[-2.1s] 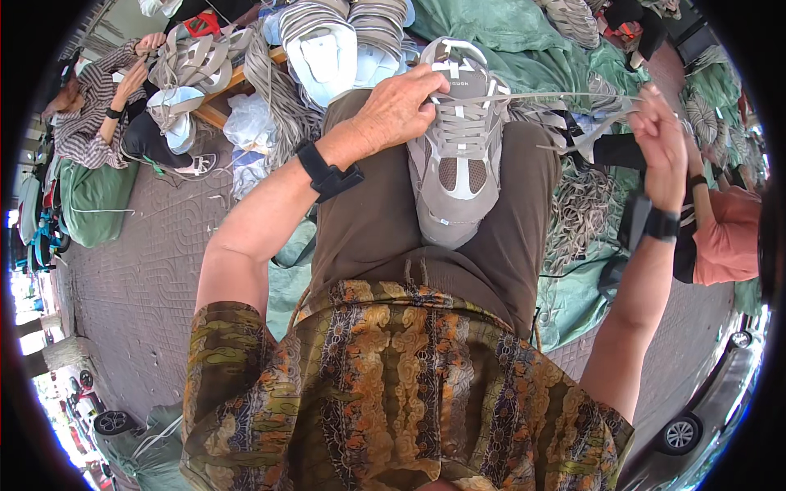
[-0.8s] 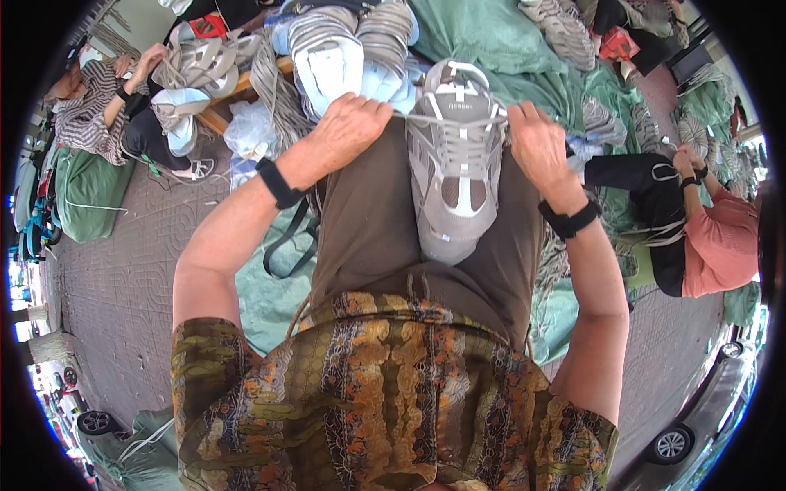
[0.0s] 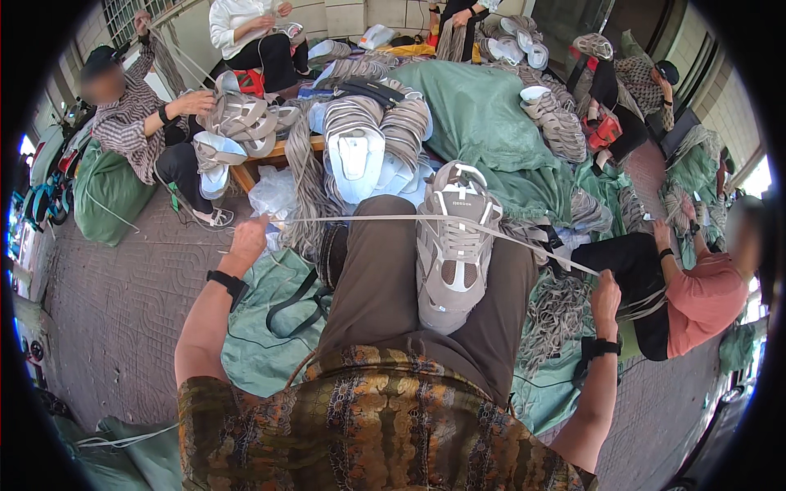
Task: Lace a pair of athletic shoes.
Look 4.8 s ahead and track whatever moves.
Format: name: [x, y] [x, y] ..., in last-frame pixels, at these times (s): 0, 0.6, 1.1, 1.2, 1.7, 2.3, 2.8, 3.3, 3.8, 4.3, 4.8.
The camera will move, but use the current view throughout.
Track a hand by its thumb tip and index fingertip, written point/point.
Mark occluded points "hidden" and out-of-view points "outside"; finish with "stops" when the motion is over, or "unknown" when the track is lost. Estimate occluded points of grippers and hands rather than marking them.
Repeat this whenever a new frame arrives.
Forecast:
left hand: [261, 229]/[263, 223] [286, 234]/[285, 232] [408, 211]/[412, 207] [427, 211]/[431, 208] [432, 211]/[433, 210] [429, 212]/[430, 211] [432, 211]/[432, 208] [429, 213]/[433, 208] [435, 213]/[442, 209] stops
right hand: [603, 280]/[602, 279] [603, 306]/[600, 305] [538, 260]/[538, 252] [515, 247]/[515, 240] [501, 227]/[498, 220] [496, 224]/[495, 221] [495, 224]/[493, 219] [500, 222]/[494, 217] [502, 225]/[496, 220] [496, 221]/[486, 206] [491, 219]/[484, 212]

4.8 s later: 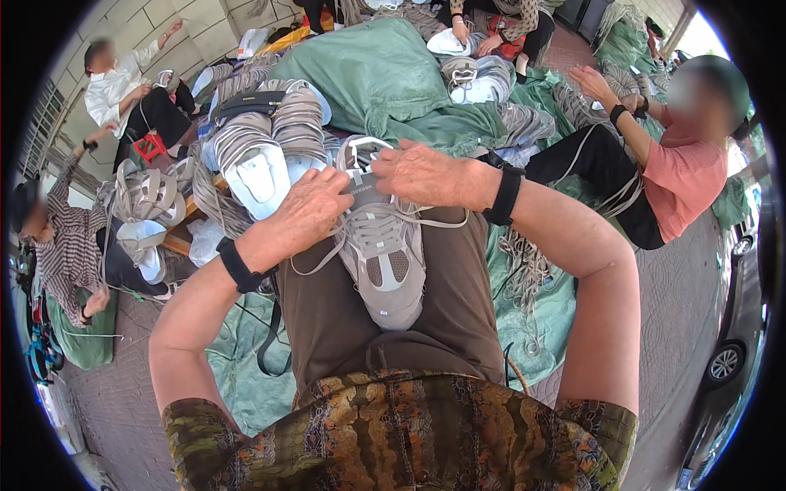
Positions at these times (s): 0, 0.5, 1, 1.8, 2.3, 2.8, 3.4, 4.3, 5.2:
left hand: [333, 211]/[344, 202] [335, 216]/[337, 209] [325, 216]/[342, 219] [339, 213]/[336, 218] [333, 210]/[339, 217] [342, 207]/[341, 207] [348, 226]/[355, 220] [320, 152]/[314, 120] [337, 198]/[333, 197]
right hand: [400, 190]/[390, 186] [399, 201]/[397, 197] [398, 208]/[397, 202] [383, 219]/[395, 207] [379, 203]/[383, 201] [385, 207]/[383, 203] [379, 202]/[378, 195] [412, 189]/[410, 188] [408, 224]/[410, 220]

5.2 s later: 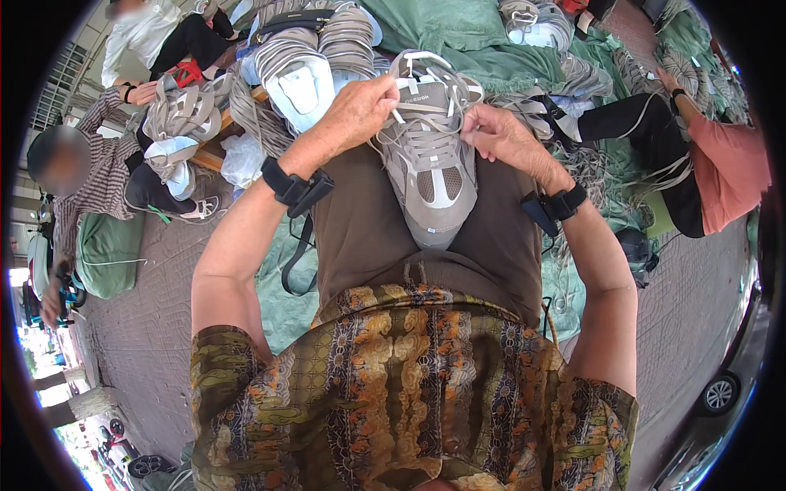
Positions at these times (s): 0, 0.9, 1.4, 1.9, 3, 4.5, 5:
left hand: [395, 99]/[391, 99] [331, 119]/[330, 120] [324, 140]/[319, 145] [301, 131]/[299, 134] [398, 131]/[394, 127] [401, 115]/[410, 107] [380, 119]/[378, 113]
right hand: [468, 139]/[470, 135] [454, 91]/[452, 83] [458, 109]/[455, 113] [461, 118]/[464, 115] [451, 106]/[457, 105] [514, 69]/[507, 68] [472, 127]/[468, 113]

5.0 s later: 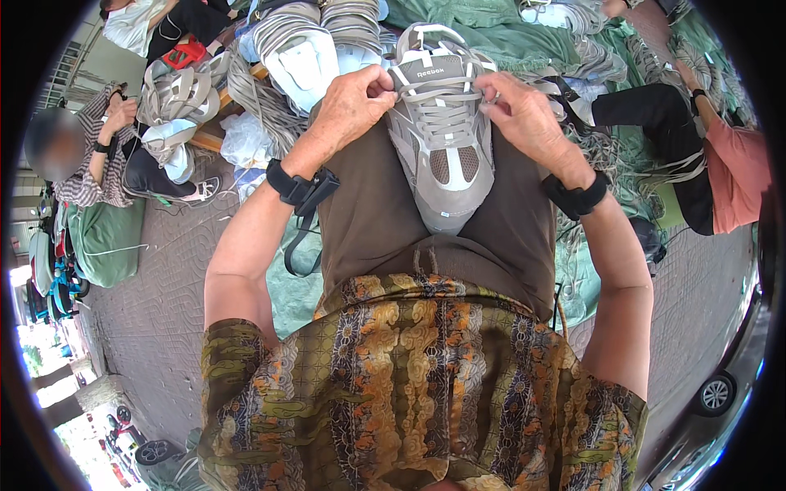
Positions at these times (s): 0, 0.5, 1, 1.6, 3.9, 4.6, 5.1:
left hand: [389, 94]/[386, 87] [397, 98]/[402, 87] [392, 86]/[397, 99] [343, 97]/[347, 109] [257, 136]/[260, 133] [275, 119]/[280, 113] [359, 86]/[363, 78]
right hand: [489, 105]/[484, 89] [476, 93]/[476, 83] [478, 90]/[480, 82] [477, 92]/[476, 81] [576, 106]/[572, 96] [497, 86]/[489, 84] [495, 84]/[489, 82]

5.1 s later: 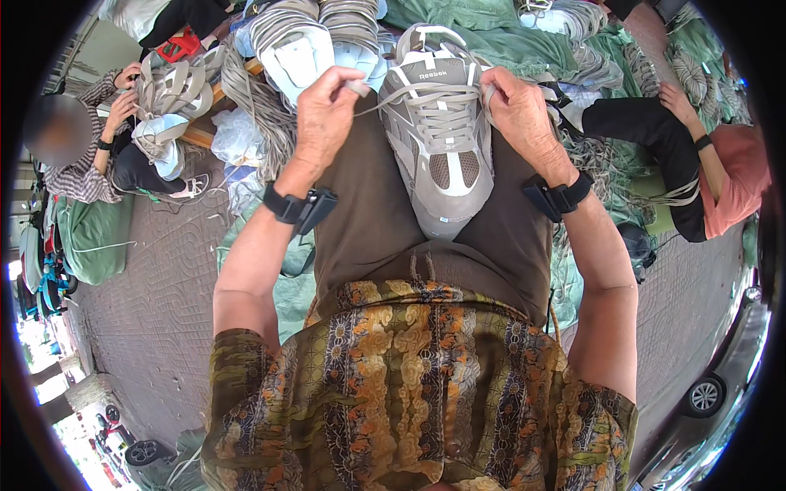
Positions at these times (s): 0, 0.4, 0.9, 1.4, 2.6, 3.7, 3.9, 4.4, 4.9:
left hand: [359, 84]/[364, 77] [386, 87]/[395, 80] [391, 93]/[398, 84] [406, 98]/[414, 87] [390, 95]/[395, 100] [412, 104]/[411, 99] [412, 96]/[409, 91] [406, 62]/[422, 47] [417, 135]/[431, 130]
right hand: [497, 89]/[491, 87] [498, 82]/[487, 78] [497, 83]/[486, 80] [497, 84]/[487, 80] [428, 82]/[416, 74] [585, 66]/[590, 69] [569, 62]/[565, 58] [465, 72]/[467, 64] [475, 78]/[470, 75]

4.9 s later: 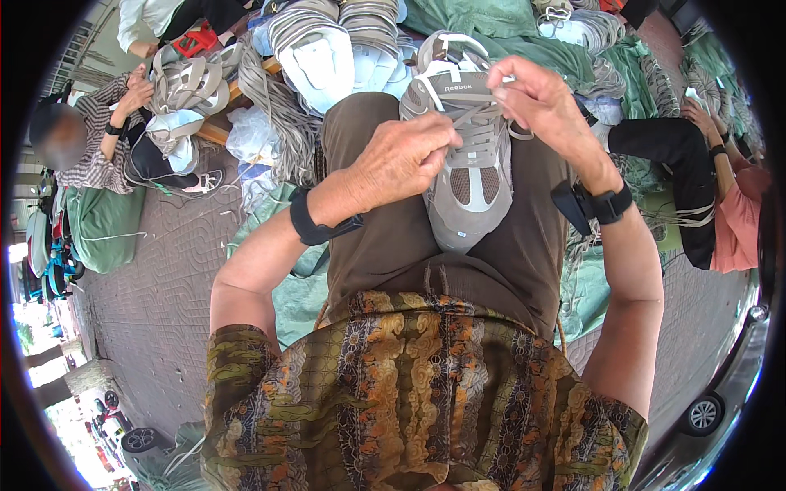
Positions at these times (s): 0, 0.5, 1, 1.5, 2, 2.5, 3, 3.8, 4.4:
flat gray shoelace: [475, 124] [479, 123] [475, 119] [473, 121] [473, 122] [470, 123] [470, 123] [469, 118] [459, 114]
left hand: [437, 148]/[452, 144] [436, 117]/[449, 116] [440, 62]/[447, 55] [471, 77]/[478, 82] [486, 92]/[488, 90] [482, 95]/[483, 94] [488, 99]/[489, 98] [371, 68]/[362, 63] [346, 114]/[344, 114]
right hand: [498, 93]/[494, 89] [559, 71]/[545, 63] [551, 98]/[546, 92] [515, 107]/[514, 95] [513, 106]/[509, 105] [506, 99]/[504, 96] [505, 102]/[505, 98] [517, 88]/[514, 102] [506, 103]/[512, 99]

